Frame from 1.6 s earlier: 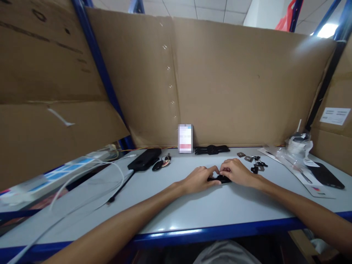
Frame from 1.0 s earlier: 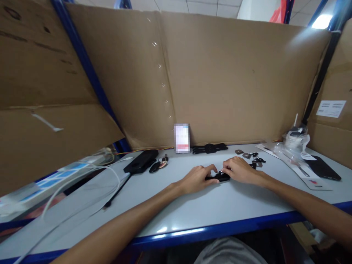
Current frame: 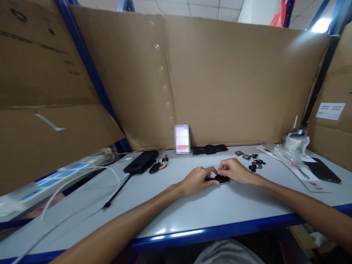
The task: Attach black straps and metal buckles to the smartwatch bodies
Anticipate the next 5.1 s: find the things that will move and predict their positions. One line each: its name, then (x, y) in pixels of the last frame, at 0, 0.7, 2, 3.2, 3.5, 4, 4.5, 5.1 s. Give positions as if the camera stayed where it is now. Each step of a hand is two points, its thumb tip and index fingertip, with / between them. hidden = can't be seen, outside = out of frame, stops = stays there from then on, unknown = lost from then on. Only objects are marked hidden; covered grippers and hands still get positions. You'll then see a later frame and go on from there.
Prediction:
right hand: (220, 172)/(218, 173) (220, 174)/(225, 180) (221, 172)/(229, 178) (221, 171)/(226, 178) (221, 172)/(230, 178) (220, 173)/(230, 180) (229, 181)/(227, 176) (234, 177)/(230, 176)

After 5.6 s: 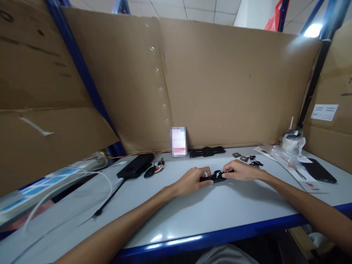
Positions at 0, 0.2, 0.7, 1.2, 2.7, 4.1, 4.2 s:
right hand: (224, 177)/(228, 180) (222, 175)/(225, 179) (219, 176)/(219, 173) (217, 178)/(220, 176) (222, 169)/(228, 176) (219, 176)/(229, 181) (219, 175)/(229, 180)

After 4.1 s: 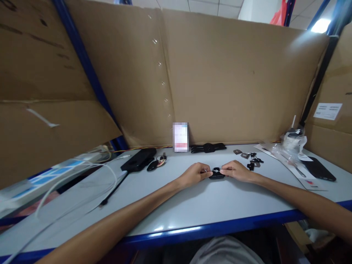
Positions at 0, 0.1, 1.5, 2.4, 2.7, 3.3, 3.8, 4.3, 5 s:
black smartwatch with strap: (217, 173) (217, 173) (215, 175) (216, 172) (216, 172) (218, 175) (218, 177) (216, 176) (241, 152)
black smartwatch with strap: (208, 149) (208, 149) (208, 149) (208, 149) (208, 149) (208, 149) (208, 149) (202, 153) (205, 155)
left hand: (215, 173)/(206, 179) (214, 173)/(206, 179) (214, 168)/(206, 182) (208, 176)/(210, 174) (205, 176)/(205, 176) (207, 163)/(208, 160) (199, 158)/(200, 151) (199, 161)/(200, 157) (200, 162)/(202, 159)
right hand: (220, 172)/(230, 177) (220, 171)/(230, 176) (218, 175)/(223, 172) (220, 170)/(224, 171) (229, 175)/(227, 173) (218, 176)/(213, 167) (215, 192)/(209, 178) (215, 188)/(209, 176) (237, 155)/(233, 149)

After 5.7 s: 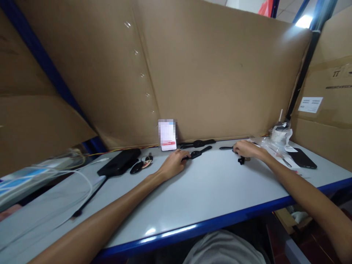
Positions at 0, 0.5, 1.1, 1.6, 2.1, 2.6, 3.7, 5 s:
black smartwatch with strap: (196, 154) (196, 156) (199, 161) (209, 169) stops
square metal plate: (226, 153) (221, 169) (222, 170) (219, 163) (215, 164) (213, 161) (214, 159) (210, 167)
left hand: (184, 161)/(191, 158) (191, 158)/(191, 155) (189, 162)/(194, 161) (199, 170)/(205, 169) (200, 171)/(206, 169) (200, 171)/(206, 169) (199, 169)/(204, 168) (200, 172)/(205, 172)
right hand: (238, 149)/(236, 153) (221, 165)/(218, 164) (222, 176)/(223, 169) (218, 164)/(215, 160) (216, 163)/(217, 157) (214, 158)/(211, 154) (214, 158)/(213, 155) (209, 162)/(209, 162)

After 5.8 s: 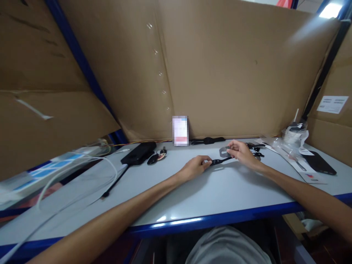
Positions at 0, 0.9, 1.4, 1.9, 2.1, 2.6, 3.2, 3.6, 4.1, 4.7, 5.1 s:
black smartwatch with strap: (217, 161) (207, 151) (206, 151) (209, 155) (209, 154) (213, 155) stops
square metal plate: (224, 152) (219, 162) (217, 156) (215, 158) (214, 159) (215, 159) (213, 157) stops
left hand: (213, 163)/(213, 166) (205, 148)/(208, 161) (204, 149)/(210, 159) (213, 155)/(207, 161) (214, 157)/(210, 160) (214, 155)/(210, 161) (215, 156)/(215, 162) (215, 158)/(213, 163) (215, 158)/(213, 163) (212, 158)/(207, 162) (213, 159)/(209, 163)
right hand: (226, 151)/(228, 149) (221, 160)/(225, 161) (219, 153)/(223, 155) (218, 153)/(222, 155) (216, 155)/(221, 157) (217, 156)/(220, 157) (218, 158)/(219, 156) (218, 158)/(220, 156) (219, 155)/(220, 156) (256, 147)/(255, 149) (252, 154)/(254, 156)

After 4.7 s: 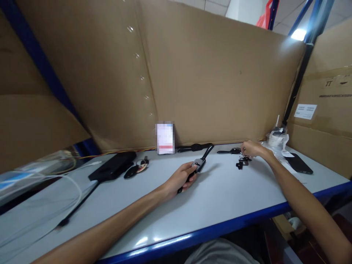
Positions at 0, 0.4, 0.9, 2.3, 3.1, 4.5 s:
small black buckle piece: (240, 165) (240, 165) (240, 165) (234, 165) (210, 161) (203, 164)
right hand: (244, 151)/(243, 153) (240, 158)/(242, 160) (235, 150)/(233, 152) (237, 172)/(235, 165) (208, 160)/(212, 157) (212, 166)/(211, 165)

